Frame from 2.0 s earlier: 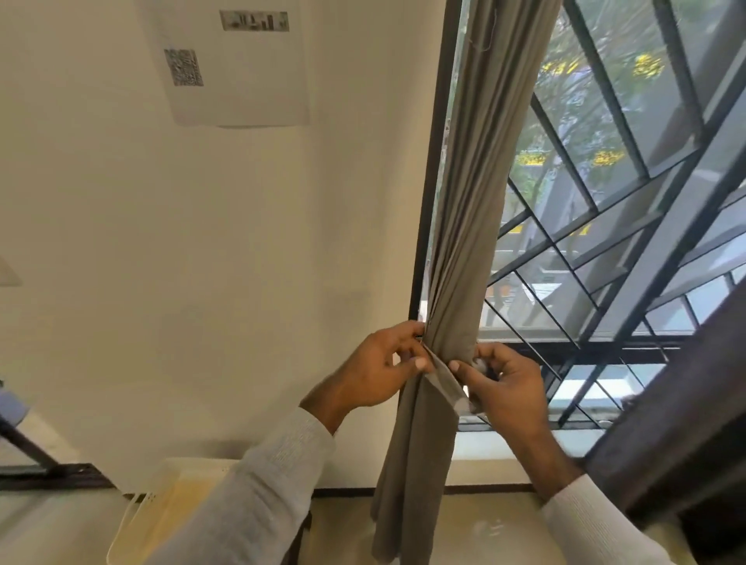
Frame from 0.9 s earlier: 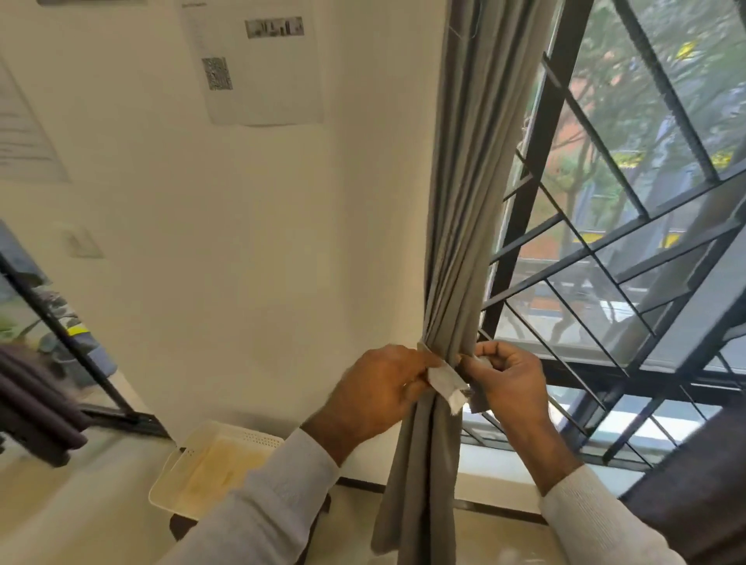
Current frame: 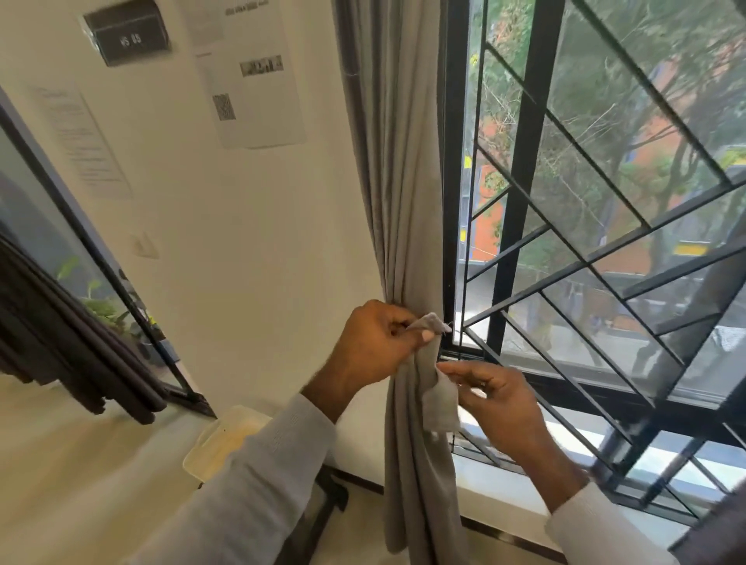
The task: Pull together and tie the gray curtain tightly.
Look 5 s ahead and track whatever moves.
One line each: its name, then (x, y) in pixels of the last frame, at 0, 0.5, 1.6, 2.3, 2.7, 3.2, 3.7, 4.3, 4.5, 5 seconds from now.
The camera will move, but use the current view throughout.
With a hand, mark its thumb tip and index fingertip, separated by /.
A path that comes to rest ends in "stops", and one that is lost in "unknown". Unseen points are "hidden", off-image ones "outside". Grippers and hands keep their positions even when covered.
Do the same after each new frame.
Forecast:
gray curtain: (414, 256) (424, 252) (429, 250) (438, 258) (407, 263) (380, 255) (378, 246) (395, 256) (396, 254) (387, 250)
gray fabric tieback: (436, 367) (454, 349) (456, 333) (456, 341) (445, 341) (424, 332) (425, 324) (430, 332) (431, 326) (425, 326)
left hand: (430, 324)/(427, 335) (447, 337)/(438, 321) (450, 346)/(454, 330) (446, 347)/(446, 327) (417, 354)/(426, 337) (384, 336)/(394, 329) (382, 330)/(391, 315) (383, 344)/(399, 344) (377, 343)/(392, 341) (383, 348)/(390, 343)
right hand: (450, 384)/(439, 365) (459, 359)/(453, 347) (466, 341)/(465, 330) (478, 344)/(462, 353) (461, 342)/(447, 328) (427, 326)/(437, 307) (424, 324)/(426, 306) (456, 304)/(473, 284) (458, 295)/(480, 274) (444, 311)/(455, 303)

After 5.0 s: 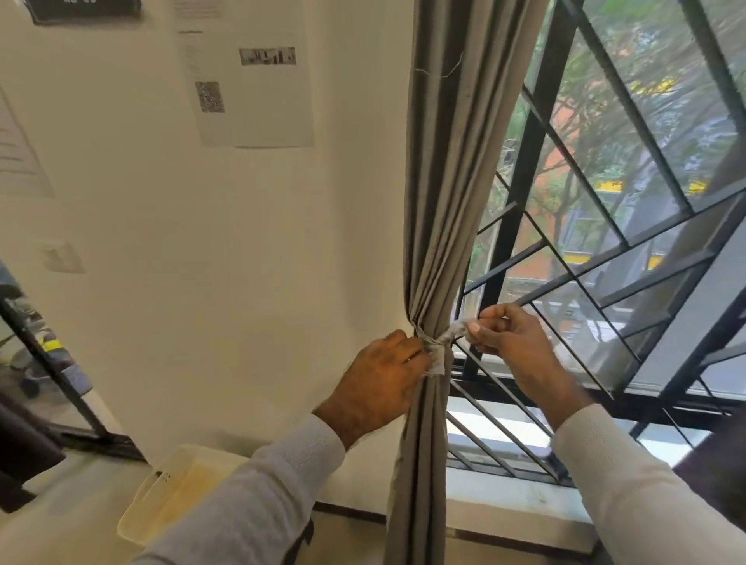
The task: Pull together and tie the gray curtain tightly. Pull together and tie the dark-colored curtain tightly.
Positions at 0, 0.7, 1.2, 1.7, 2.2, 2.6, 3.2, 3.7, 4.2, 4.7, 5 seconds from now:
gray fabric tieback: (441, 343) (452, 327) stops
dark brown curtain: (717, 454) (717, 454) (717, 454) (717, 454) outside outside outside outside outside outside outside
left hand: (417, 371)/(424, 364) (551, 434)/(540, 428) outside outside unknown
right hand: (472, 328)/(481, 319) (611, 433)/(620, 434) outside outside outside outside unknown

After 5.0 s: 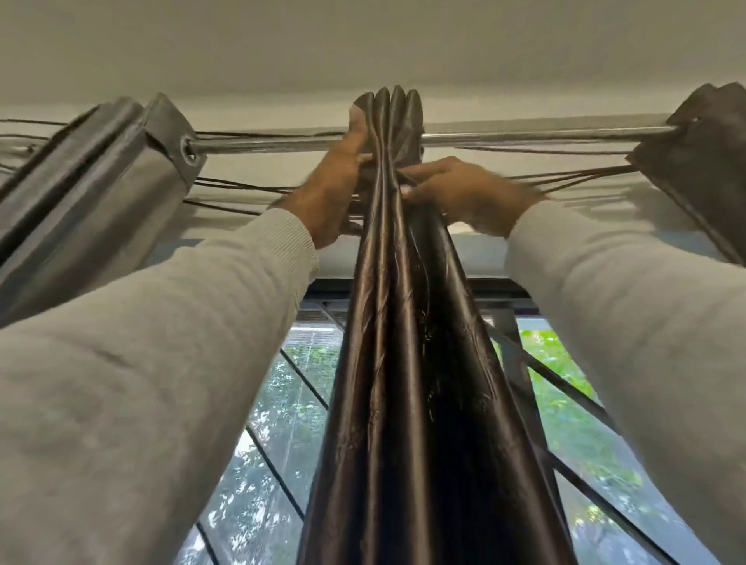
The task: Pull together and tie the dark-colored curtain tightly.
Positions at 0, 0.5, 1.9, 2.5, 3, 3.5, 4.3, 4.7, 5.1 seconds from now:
dark brown curtain: (414, 350) (396, 343) (402, 350) (396, 416) outside outside outside outside outside
left hand: (361, 107)/(400, 172) (295, 102)/(326, 149) (324, 154)/(379, 193) (314, 280)/(379, 311) (257, 479)/(335, 526) outside outside outside outside
right hand: (401, 192)/(392, 198) (479, 103)/(460, 137) (420, 161)/(382, 195) (439, 288)/(387, 317) (424, 507)/(362, 545) unknown

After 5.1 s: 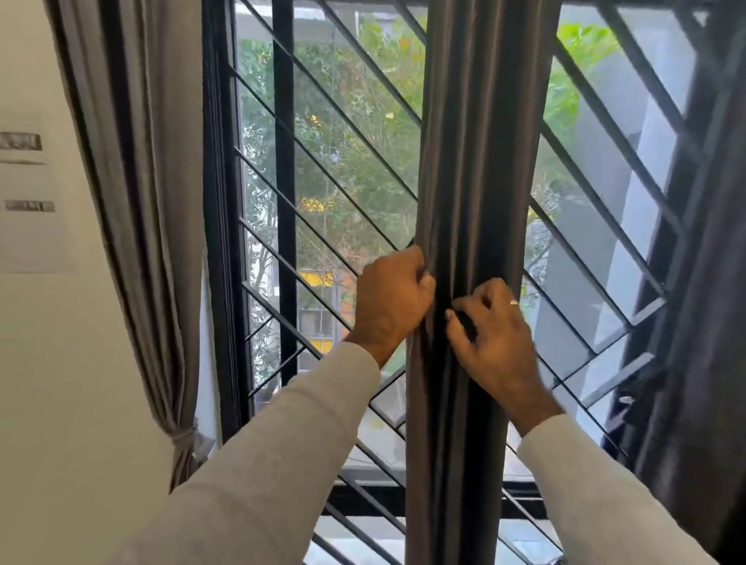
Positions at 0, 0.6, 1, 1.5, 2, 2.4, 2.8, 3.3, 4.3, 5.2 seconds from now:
dark brown curtain: (466, 285) (477, 301) (468, 296) (458, 303) (449, 306) (446, 305) (451, 303) (445, 302) (442, 301) (434, 296)
left hand: (427, 275)/(417, 281) (479, 273)/(449, 293) (445, 272)/(430, 290) (450, 269)/(426, 289) (440, 270)/(419, 290) (444, 271)/(423, 268) (424, 269)/(415, 275) (437, 265)/(420, 278) stops
right hand: (456, 313)/(464, 310) (466, 337)/(459, 324) (474, 295)/(477, 285) (451, 331)/(439, 313) (480, 307)/(482, 298) (449, 329)/(437, 306) (485, 294)/(487, 288) (439, 329)/(438, 296) (442, 345)/(437, 310) (437, 330)/(437, 296)

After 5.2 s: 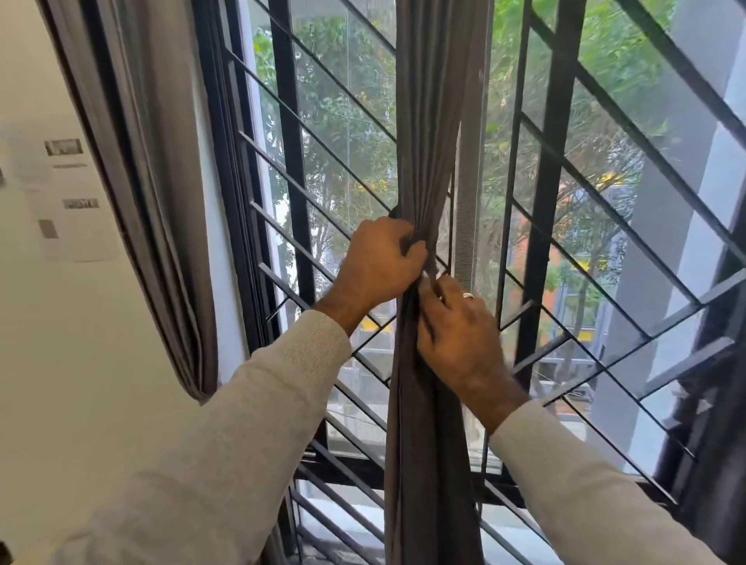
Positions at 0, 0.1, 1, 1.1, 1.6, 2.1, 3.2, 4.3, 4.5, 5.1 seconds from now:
dark brown curtain: (420, 274) (420, 275) (424, 269) (430, 269) (438, 275) (445, 270) (437, 263) (429, 263) (420, 272) (412, 251)
dark tieback with white tab: hidden hidden hidden hidden hidden (491, 257) (456, 237) (376, 243) (399, 217) (438, 172)
left hand: (424, 238)/(403, 258) (435, 236)/(412, 259) (428, 244)/(425, 244) (433, 233)/(431, 249) (428, 247)/(430, 237) (461, 233)/(453, 252) (445, 258)/(433, 232) (379, 266)/(373, 251) (381, 226)/(373, 220) (428, 172)/(417, 181)
right hand: (424, 310)/(425, 273) (424, 316)/(421, 276) (428, 295)/(424, 269) (430, 303)/(425, 271) (464, 275)/(466, 267) (452, 313)/(447, 279) (461, 229)/(460, 227) (419, 221)/(419, 211) (412, 222)/(416, 214) (438, 279)/(434, 235)

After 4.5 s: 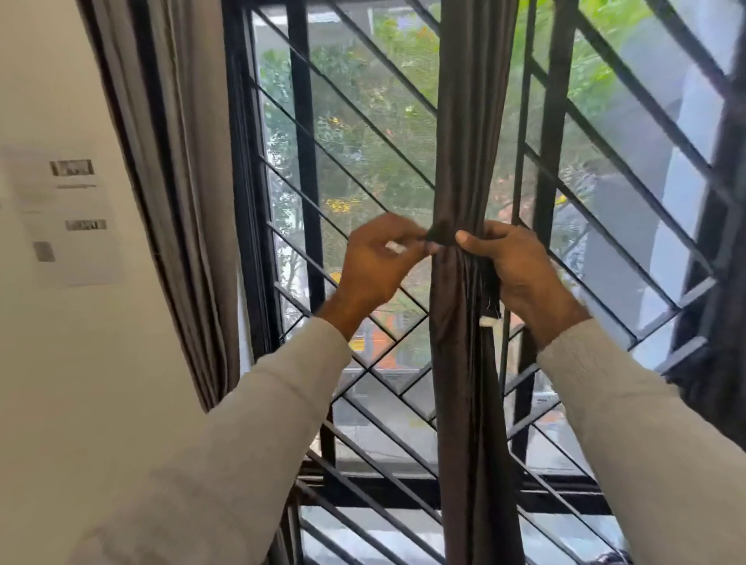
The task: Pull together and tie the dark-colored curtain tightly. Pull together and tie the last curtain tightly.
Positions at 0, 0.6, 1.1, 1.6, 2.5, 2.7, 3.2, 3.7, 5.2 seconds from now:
dark brown curtain: (464, 285) (467, 267) (470, 254) (477, 250) (472, 262) (473, 265) (473, 266) (464, 268) (465, 253)
dark tieback with white tab: (443, 235) (491, 196) (498, 204) (506, 209) (488, 223) (486, 226) (478, 222) (477, 226) (465, 228)
left hand: (430, 244)/(420, 238) (483, 196)/(471, 203) (493, 199)/(477, 208) (496, 201)/(483, 207) (470, 224)/(481, 197) (471, 230)/(475, 228) (477, 234)/(469, 225) (452, 230)/(457, 235) outside/(742, 234)
right hand: (455, 240)/(454, 233) (489, 291)/(486, 251) (510, 233)/(508, 216) (522, 214)/(527, 197) (492, 216)/(509, 225) (497, 209)/(497, 221) (488, 193)/(490, 221) (481, 196)/(485, 209) outside

